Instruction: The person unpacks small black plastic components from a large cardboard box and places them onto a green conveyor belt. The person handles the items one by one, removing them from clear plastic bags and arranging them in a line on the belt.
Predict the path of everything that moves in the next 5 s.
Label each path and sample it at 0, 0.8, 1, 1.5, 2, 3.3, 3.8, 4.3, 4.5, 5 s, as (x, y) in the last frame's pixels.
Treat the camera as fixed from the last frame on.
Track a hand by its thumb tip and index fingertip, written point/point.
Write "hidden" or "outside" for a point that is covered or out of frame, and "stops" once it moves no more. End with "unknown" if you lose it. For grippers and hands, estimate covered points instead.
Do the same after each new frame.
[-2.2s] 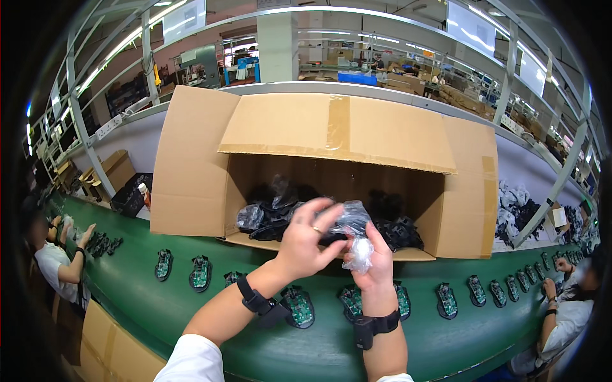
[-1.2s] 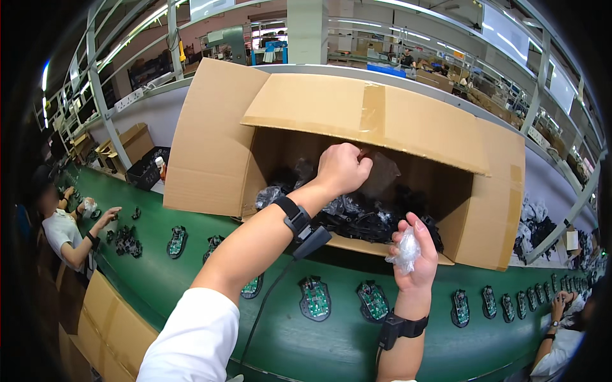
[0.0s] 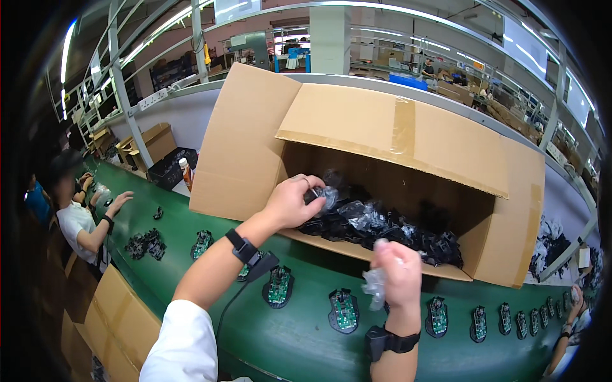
crumpled wad of clear plastic bags: (377, 280) (418, 250) (415, 254) (406, 255) (427, 244) (396, 257) (389, 253) (407, 267) (402, 263) (399, 267)
clear plastic parts bag: (324, 198) (388, 245) (395, 243) (386, 208) (406, 220) hidden hidden hidden hidden hidden
clear plastic parts bag: (363, 216) (363, 216) (363, 216) hidden hidden (374, 232) (366, 233) (408, 232) (395, 208) (366, 188)
left hand: (323, 205)/(328, 193) (389, 252)/(395, 226) (382, 243)/(381, 234) (389, 187)/(402, 185) (395, 205)/(406, 198) (384, 206)/(387, 216) (379, 211)/(381, 214) (383, 242)/(393, 223) (368, 194)/(374, 202) (357, 160)/(347, 170)
right hand: (379, 245)/(373, 264) (411, 232)/(419, 223) (417, 230)/(424, 222) (409, 232)/(429, 217) (426, 229)/(430, 223) (392, 233)/(405, 219) (387, 239)/(394, 229) (426, 235)/(419, 234) (420, 231)/(412, 232) (415, 233)/(411, 224)

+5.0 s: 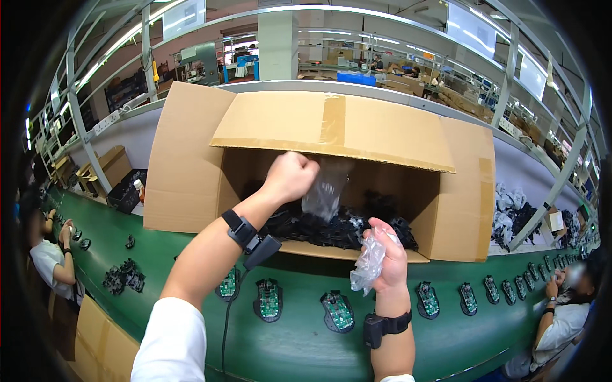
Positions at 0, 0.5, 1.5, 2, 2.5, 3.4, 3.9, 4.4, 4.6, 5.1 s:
crumpled wad of clear plastic bags: (370, 262) (394, 236) (339, 256) (360, 240) (392, 235) (335, 253) (351, 255) (330, 244) (335, 244) (330, 249)
clear plastic parts bag: (325, 191) (366, 221) hidden hidden hidden hidden hidden hidden hidden hidden
clear plastic parts bag: (279, 190) (279, 190) (281, 171) (330, 205) (356, 209) hidden hidden hidden hidden hidden
clear plastic parts bag: (313, 208) (313, 208) (313, 208) (313, 208) (313, 208) (338, 218) (318, 189) (316, 220) (314, 229) (281, 181)
left hand: (313, 166)/(305, 177) (379, 271)/(394, 249) (277, 163)/(284, 158) (318, 186)/(319, 184) (375, 239)/(384, 240) (329, 196)/(328, 198) (294, 170)/(294, 175) (304, 195)/(311, 194) (301, 208)/(304, 207) (270, 166)/(267, 172)
right hand: (380, 228)/(374, 219) (415, 241)/(404, 218) (337, 228)/(340, 217) (357, 221)/(360, 218) (395, 230)/(402, 222) (329, 229)/(345, 211) (356, 223)/(358, 220) (339, 224)/(343, 221) (344, 223)/(348, 222) (336, 226)/(342, 226)

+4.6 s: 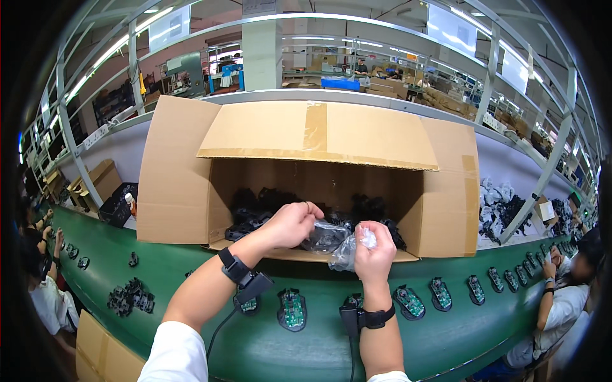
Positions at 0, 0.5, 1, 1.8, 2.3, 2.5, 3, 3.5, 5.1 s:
crumpled wad of clear plastic bags: (352, 249) (347, 255) (341, 259) (355, 254) (274, 252) (261, 251) (379, 245) (390, 254) (382, 254)
clear plastic parts bag: (327, 236) (289, 191) (273, 193) (340, 234) hidden hidden hidden hidden hidden
left hand: (316, 217)/(317, 215) (281, 176)/(277, 182) (250, 176)/(256, 171) (327, 275)/(335, 258) (282, 262)/(275, 234) (262, 253)/(267, 239) (303, 219)/(314, 212) (329, 237)/(347, 222) (324, 235)/(330, 227)
right hand: (360, 228)/(363, 227) (352, 232)/(357, 232) (343, 236)/(349, 235) (369, 237)/(364, 234) (287, 253)/(293, 220) (247, 274)/(257, 236) (401, 239)/(389, 234) (421, 242)/(403, 239) (408, 239)/(392, 236)

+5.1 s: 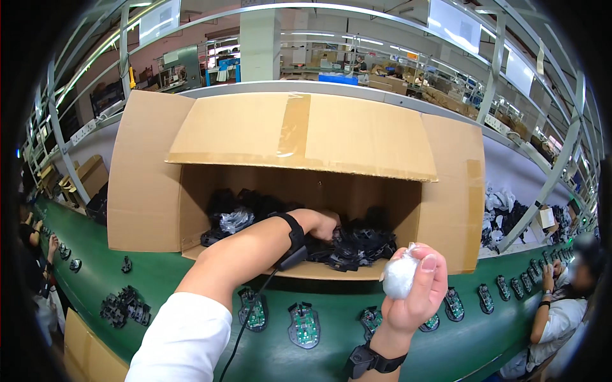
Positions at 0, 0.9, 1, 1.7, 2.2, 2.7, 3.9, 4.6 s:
crumpled wad of clear plastic bags: (401, 275) (300, 276) (294, 271) (296, 238) (279, 223) (340, 209) (310, 266) (272, 224)
clear plastic parts bag: hidden (256, 226) (256, 227) (266, 241) (262, 229) (326, 223) hidden hidden
clear plastic parts bag: hidden hidden hidden hidden hidden (291, 240) (280, 214) (267, 253)
left hand: (325, 241)/(331, 233) (247, 202)/(257, 202) (246, 203)/(257, 201) (263, 250)/(251, 205) (250, 222)/(249, 220) (312, 363)/(317, 360) (271, 222)/(272, 210) (244, 222)/(251, 220)
right hand: (431, 259)/(412, 254) (285, 256)/(295, 248) (278, 249)/(289, 239) (281, 201)/(280, 215) (262, 221)/(277, 226) (334, 213)/(350, 211) (307, 233)/(332, 245) (271, 228)/(280, 211)

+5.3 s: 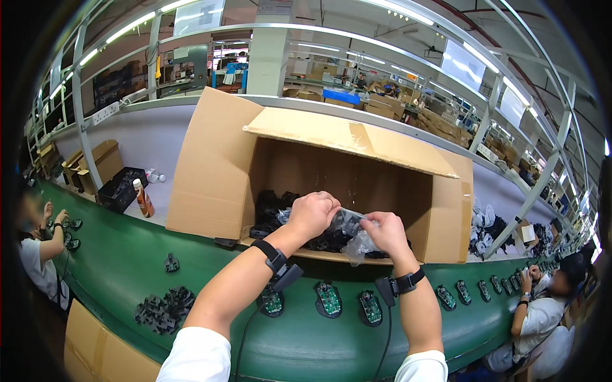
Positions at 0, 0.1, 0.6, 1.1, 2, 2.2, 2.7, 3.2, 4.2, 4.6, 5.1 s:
crumpled wad of clear plastic bags: (360, 246) (366, 244) (371, 239) (376, 226) (360, 237) (352, 235) (327, 244) (331, 234) (341, 199) (366, 202) (407, 252)
clear plastic parts bag: (346, 223) (352, 220) (352, 212) (359, 223) hidden hidden hidden hidden hidden hidden hidden
clear plastic parts bag: (284, 215) (284, 215) (291, 216) (296, 216) (329, 227) (324, 225) (315, 216) (318, 206) (311, 210) (338, 201) hidden
left hand: (339, 209)/(338, 207) (339, 209)/(336, 207) (343, 192)/(339, 190) (296, 225)/(295, 213) (317, 242)/(324, 222) (316, 219)/(317, 216) (315, 197)/(313, 197) (322, 185)/(320, 184) (309, 186)/(308, 184) (318, 189)/(317, 188) (407, 263)/(403, 263)
right hand: (365, 221)/(366, 218) (370, 216)/(373, 216) (377, 202)/(381, 208) (378, 222)/(378, 223) (357, 216)/(341, 213) (355, 213)/(340, 215) (324, 224)/(338, 219) (325, 215)/(342, 213) (336, 191)/(342, 192) (363, 189)/(363, 189) (435, 264)/(426, 247)

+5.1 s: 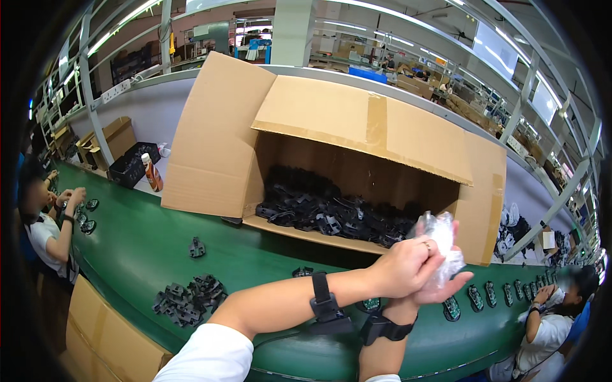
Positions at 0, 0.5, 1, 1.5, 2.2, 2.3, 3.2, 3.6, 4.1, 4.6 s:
crumpled wad of clear plastic bags: (438, 248) (455, 271) (408, 257) (374, 250) (346, 258) (344, 260) (361, 253) (373, 251) (370, 250) (356, 255)
clear plastic parts bag: hidden hidden (382, 176) (364, 217) (308, 240) (307, 238) (298, 168) (316, 177) (315, 176) (322, 235)
left hand: (437, 262)/(432, 261) (362, 210)/(363, 205) (371, 175)/(370, 177) (343, 217)/(345, 218) (296, 228)/(318, 231) (293, 225)/(316, 228) (294, 156)/(301, 156) (300, 148)/(309, 146) (302, 153)/(309, 146) (298, 214)/(312, 208)
right hand: (465, 265)/(458, 245) (479, 267)/(481, 255) (424, 233)/(413, 236) (366, 237)/(369, 237) (335, 246)/(338, 229) (333, 247)/(335, 232) (349, 241)/(353, 229) (365, 235)/(367, 228) (364, 233)/(366, 227) (343, 249)/(335, 238)

